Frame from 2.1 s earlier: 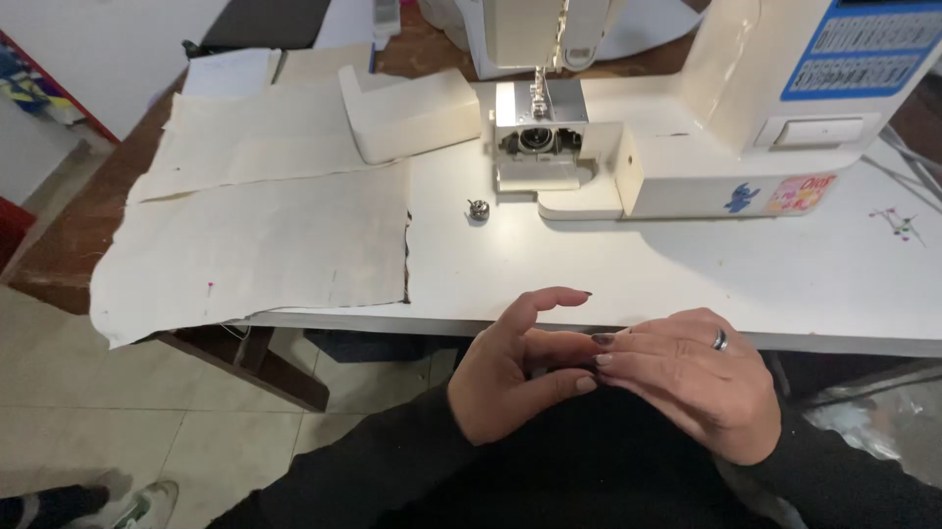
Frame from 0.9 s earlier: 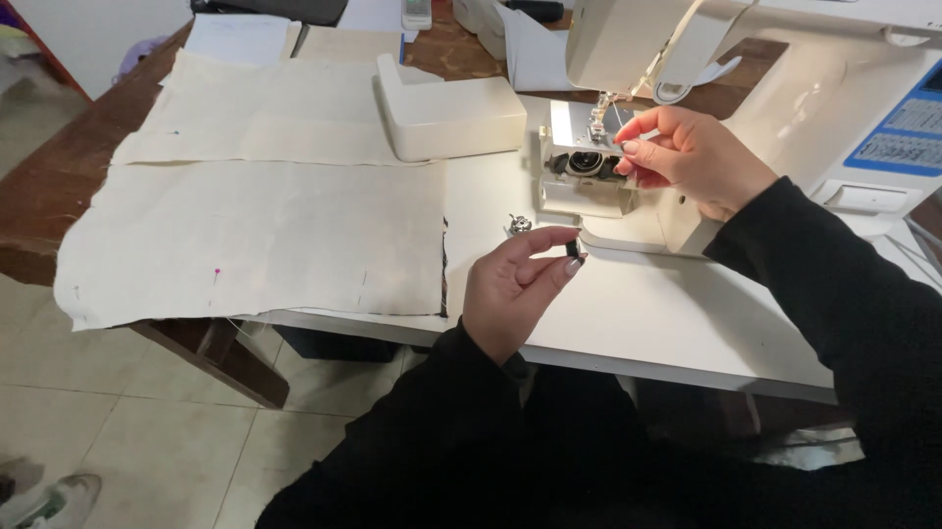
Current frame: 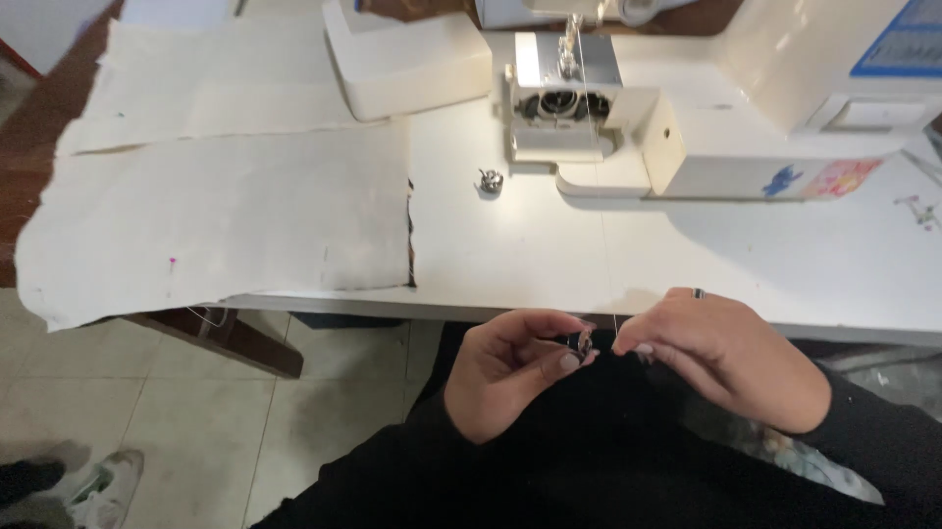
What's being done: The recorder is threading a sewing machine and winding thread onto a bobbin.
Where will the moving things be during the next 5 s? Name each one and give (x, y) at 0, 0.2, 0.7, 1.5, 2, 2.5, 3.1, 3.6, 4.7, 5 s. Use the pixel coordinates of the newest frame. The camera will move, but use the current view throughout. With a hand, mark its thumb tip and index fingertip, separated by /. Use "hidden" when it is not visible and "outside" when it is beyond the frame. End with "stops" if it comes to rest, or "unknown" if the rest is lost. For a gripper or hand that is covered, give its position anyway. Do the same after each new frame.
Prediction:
small metal bobbin: (578, 345) (601, 398) (618, 403) (630, 391) (634, 391) (632, 388) (630, 389) (646, 385) outside outside
white thread strand: (611, 287) (611, 354) (619, 362) (628, 358) (629, 349) (625, 350) (628, 350) (640, 338) (852, 442) outside
left hand: (567, 358)/(577, 327) (587, 411)/(597, 387) (609, 414)/(611, 386) (620, 405)/(604, 377) (622, 411)/(614, 385) (621, 401)/(598, 381) (620, 404)/(594, 381) (633, 401)/(608, 378) (699, 406)/(680, 396) outside
right hand: (648, 352)/(625, 347) (649, 412)/(628, 401) (646, 424)/(638, 406) (642, 401)/(645, 391) (647, 370)/(649, 359) (644, 405)/(650, 392) (647, 390)/(648, 378) (668, 391)/(666, 374) outside outside

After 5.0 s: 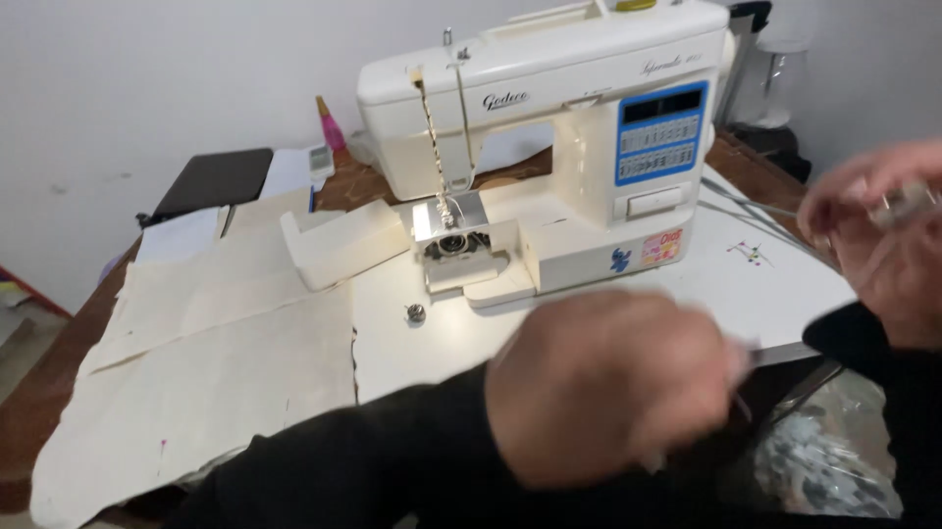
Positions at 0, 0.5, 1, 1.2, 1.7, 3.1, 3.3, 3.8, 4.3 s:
small metal bobbin: (905, 203) outside outside outside outside outside outside stops
white thread strand: (765, 206) outside outside outside outside (687, 7) outside outside outside
left hand: (738, 378)/(686, 389) outside/(598, 19) outside/(578, 44) outside/(569, 43) outside/(569, 21) (723, 112)/(658, 105) (705, 105)/(660, 76) (599, 56)/(538, 57) (618, 94)/(568, 72)
right hand: (870, 206)/(854, 203) outside outside outside outside outside outside outside outside

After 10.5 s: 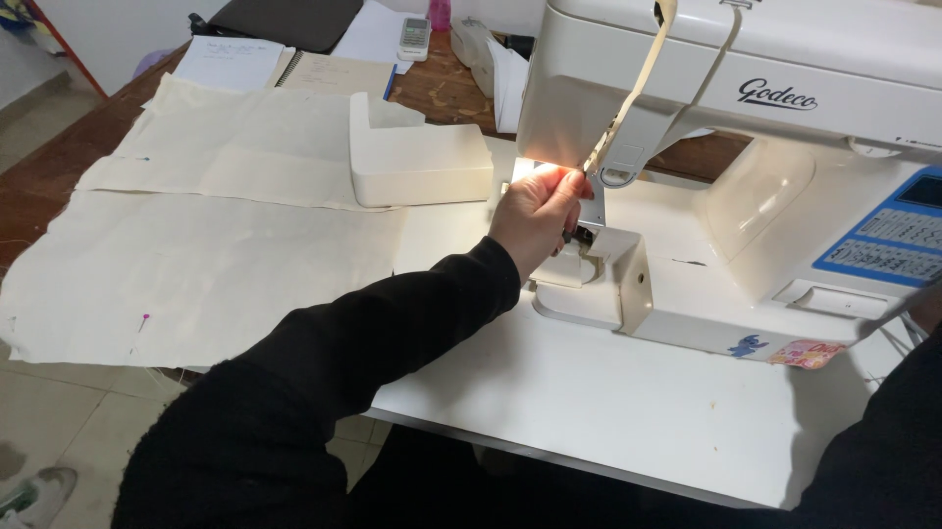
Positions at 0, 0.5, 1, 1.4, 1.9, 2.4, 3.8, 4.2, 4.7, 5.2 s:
white thread strand: (586, 170) (583, 180) hidden hidden hidden hidden outside outside outside outside
left hand: (577, 176)/(590, 202) (576, 198)/(582, 225) (588, 386)/(607, 309) outside outside outside outside outside outside outside

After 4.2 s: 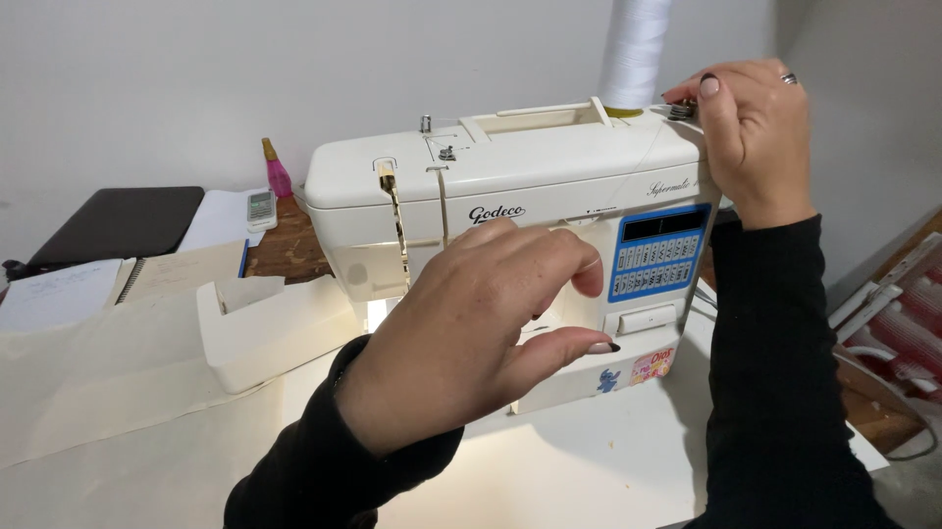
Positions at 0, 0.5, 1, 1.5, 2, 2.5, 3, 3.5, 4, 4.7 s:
white thread strand: (636, 173) (617, 157) (622, 147) (617, 146) (608, 145) (606, 148) (624, 163) (618, 174) (623, 167) (626, 160)
left hand: (601, 349)/(576, 291) (589, 320)/(533, 266) (588, 329)/(535, 266) (572, 321)/(510, 265) (571, 321)/(508, 267) (569, 318)/(508, 266) (590, 344)/(542, 289) (576, 325)/(519, 273) (581, 329)/(527, 271) (584, 335)/(533, 280)
right hand: (718, 85)/(678, 97) (692, 109)/(679, 115) (701, 89)/(679, 106) (709, 79)/(686, 103) (674, 106)/(679, 110) (716, 71)/(706, 97) (726, 79)/(693, 103) (754, 73)/(707, 102) (775, 84)/(717, 105) (730, 89)/(694, 105)

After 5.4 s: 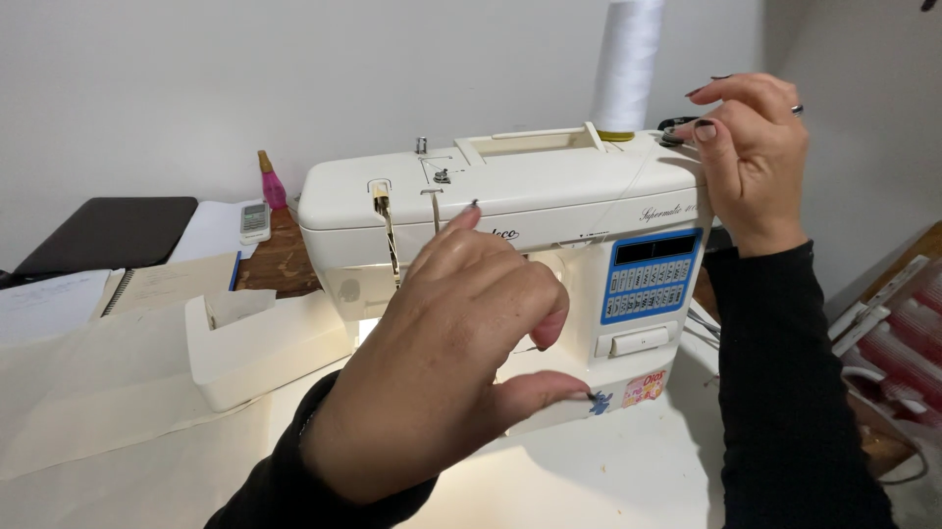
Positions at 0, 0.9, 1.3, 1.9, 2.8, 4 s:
left hand: (574, 399)/(536, 337) (597, 419)/(549, 340) (587, 403)/(542, 323) (590, 402)/(550, 308) (587, 411)/(545, 327) (593, 428)/(536, 349)
right hand: (702, 120)/(690, 147) (708, 120)/(689, 136) (694, 119)/(678, 137) (707, 122)/(688, 138) (709, 118)/(692, 134) (688, 120)/(675, 131)

